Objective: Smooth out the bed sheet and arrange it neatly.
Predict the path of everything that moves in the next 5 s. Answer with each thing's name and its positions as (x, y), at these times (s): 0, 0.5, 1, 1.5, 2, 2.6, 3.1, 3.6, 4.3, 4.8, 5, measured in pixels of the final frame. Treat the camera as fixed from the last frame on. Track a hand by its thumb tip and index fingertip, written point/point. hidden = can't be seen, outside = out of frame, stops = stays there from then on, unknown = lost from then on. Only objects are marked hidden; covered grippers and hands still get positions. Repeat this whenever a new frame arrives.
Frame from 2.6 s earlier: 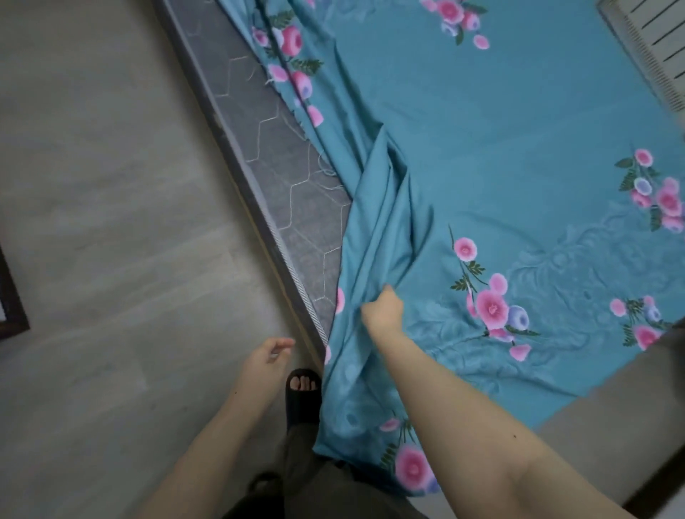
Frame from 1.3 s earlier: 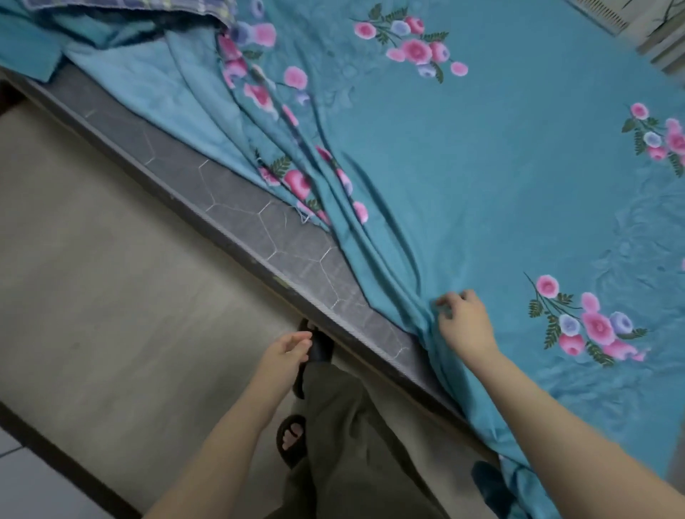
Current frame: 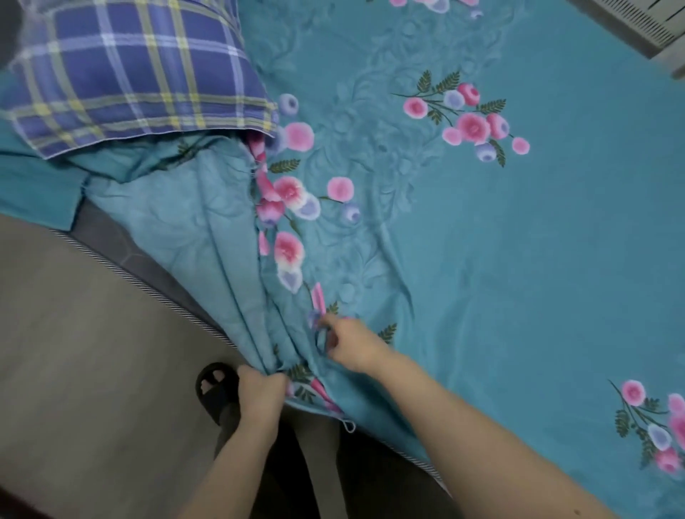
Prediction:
teal floral bed sheet: (449, 225) (365, 199) (317, 203) (305, 127) (328, 78) (235, 91) (217, 56) outside (98, 59) (80, 90) (39, 60)
purple plaid pillow: (134, 64) (134, 64) (134, 64) (134, 64) outside outside outside stops
left hand: (289, 391)/(276, 375) (157, 378)/(168, 357) (94, 295)/(109, 295) (4, 160)/(63, 200) (44, 98)/(49, 125) (79, 76)/(27, 72) outside outside outside outside outside
right hand: (327, 350)/(314, 325) (239, 287)/(275, 257) (139, 331)/(163, 329) (92, 239)/(104, 233) outside/(144, 15) outside (7, 153)/(39, 166) outside outside outside outside

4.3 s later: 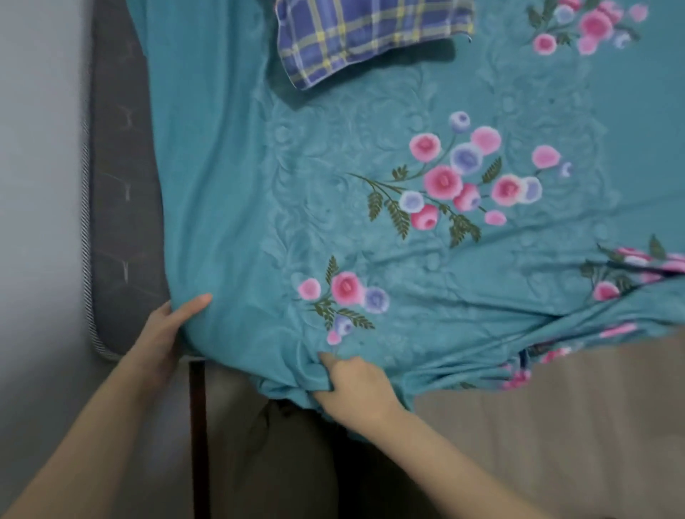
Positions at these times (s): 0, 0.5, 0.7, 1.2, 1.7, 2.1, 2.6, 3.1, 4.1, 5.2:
teal floral bed sheet: (417, 182) (403, 218) (387, 215) (476, 142) outside hidden outside hidden hidden hidden
left hand: (213, 303)/(216, 292) (178, 390)/(173, 375) (140, 382)/(151, 366) (16, 514)/(68, 437) outside outside outside outside unknown
right hand: (309, 380)/(314, 360) (293, 410)/(305, 352) (298, 388)/(318, 345) (348, 365)/(339, 356) (373, 301)/(417, 331) (476, 204)/(504, 264) (394, 286)/(409, 268) (270, 483)/(299, 380) (428, 377)/(479, 393) (486, 201)/(491, 243)

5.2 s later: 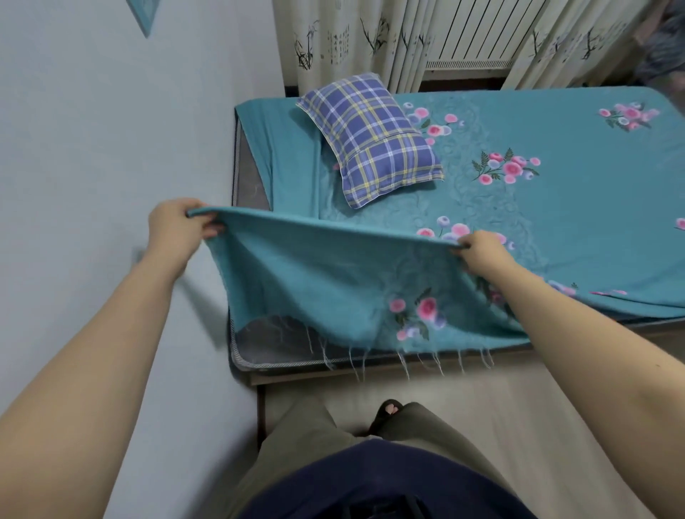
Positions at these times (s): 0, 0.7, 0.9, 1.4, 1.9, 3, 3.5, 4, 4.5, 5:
teal floral bed sheet: (492, 203) (446, 205) (418, 229) (387, 249) (378, 241) (363, 244) (351, 240) (354, 247) (352, 249) (366, 262)
left hand: (211, 217)/(217, 216) (215, 372)/(222, 364) (228, 413)/(232, 407) (265, 415)/(259, 409) (274, 296)/(254, 300) (282, 262)/(283, 271) (245, 267)/(238, 253) (233, 297)/(226, 276) (275, 329)/(247, 316) (306, 384)/(311, 348)
right hand: (454, 251)/(457, 263) (424, 329)/(412, 317) (408, 365)/(400, 354) (394, 395)/(391, 391) (371, 328)/(372, 310) (305, 325)/(308, 312) (280, 347)/(278, 327) (282, 365)/(272, 349) (353, 344)/(351, 314) (429, 334)/(416, 329)

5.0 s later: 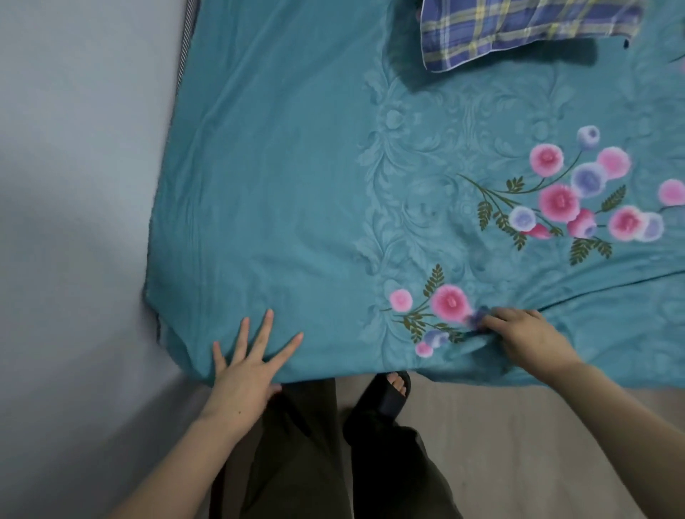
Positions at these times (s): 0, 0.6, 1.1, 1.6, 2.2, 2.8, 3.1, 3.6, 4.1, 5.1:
teal floral bed sheet: (428, 193) (465, 189) (467, 208) (451, 231) (428, 243) (403, 233) (395, 233) (401, 242) (418, 234) (402, 242)
left hand: (281, 385)/(299, 332) (307, 369)/(263, 377) (324, 369)/(372, 330) (258, 363)/(214, 389) (245, 346)/(240, 351) (226, 358)/(200, 345) (193, 379)/(184, 378) (160, 382)/(173, 386) (160, 381)/(169, 384) (188, 393)/(157, 384)
right hand: (505, 347)/(482, 330) (487, 381)/(481, 356) (566, 377)/(558, 371) (529, 367)/(529, 373) (523, 381)/(525, 379) (491, 369)/(521, 342) (470, 358)/(472, 353) (448, 391)/(462, 375) (467, 364)/(481, 380) (465, 400)/(467, 398)

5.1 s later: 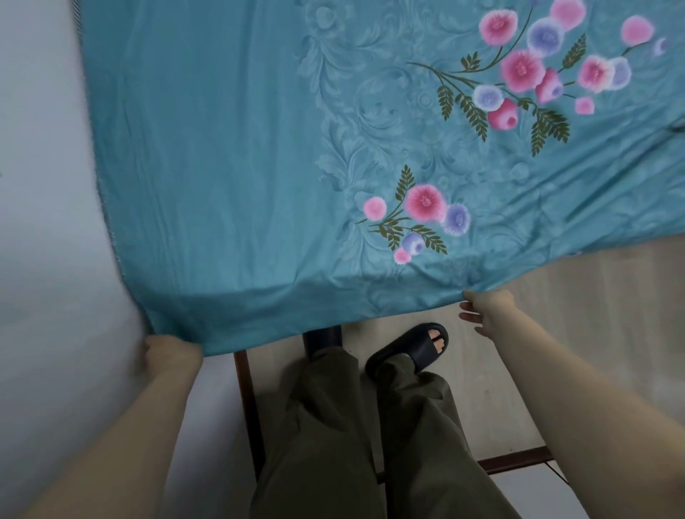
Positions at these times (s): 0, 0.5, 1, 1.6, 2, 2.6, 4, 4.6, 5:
teal floral bed sheet: (364, 150) (402, 131) (499, 108) (627, 105) (643, 91) (667, 80) (681, 93) (678, 78) outside
left hand: (190, 350)/(157, 349) (350, 278)/(338, 234) (432, 313)/(390, 274) (614, 254)/(607, 242) (639, 232)/(636, 209) (676, 248)/(681, 237) outside/(678, 235) (671, 225)/(615, 202) outside
right hand: (462, 294)/(464, 293) (465, 216)/(474, 182) (550, 296)/(563, 281) outside outside outside outside outside outside

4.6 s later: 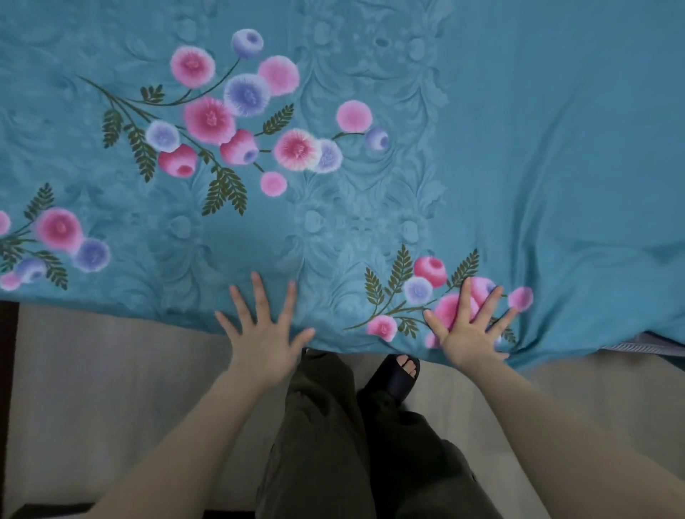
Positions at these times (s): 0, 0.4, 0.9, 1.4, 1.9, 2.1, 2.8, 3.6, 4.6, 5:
teal floral bed sheet: (364, 171) (416, 163) (532, 191) (643, 203) outside (682, 208) (643, 197) outside outside outside
left hand: (313, 325)/(287, 283) (372, 276)/(365, 228) (450, 365)/(429, 325) (585, 380)/(573, 333) (592, 314)/(599, 334) (619, 336)/(615, 350) (618, 313)/(620, 276) outside outside outside
right hand: (424, 307)/(464, 278) (430, 305)/(470, 277) (443, 326)/(459, 279) outside outside outside outside outside outside outside

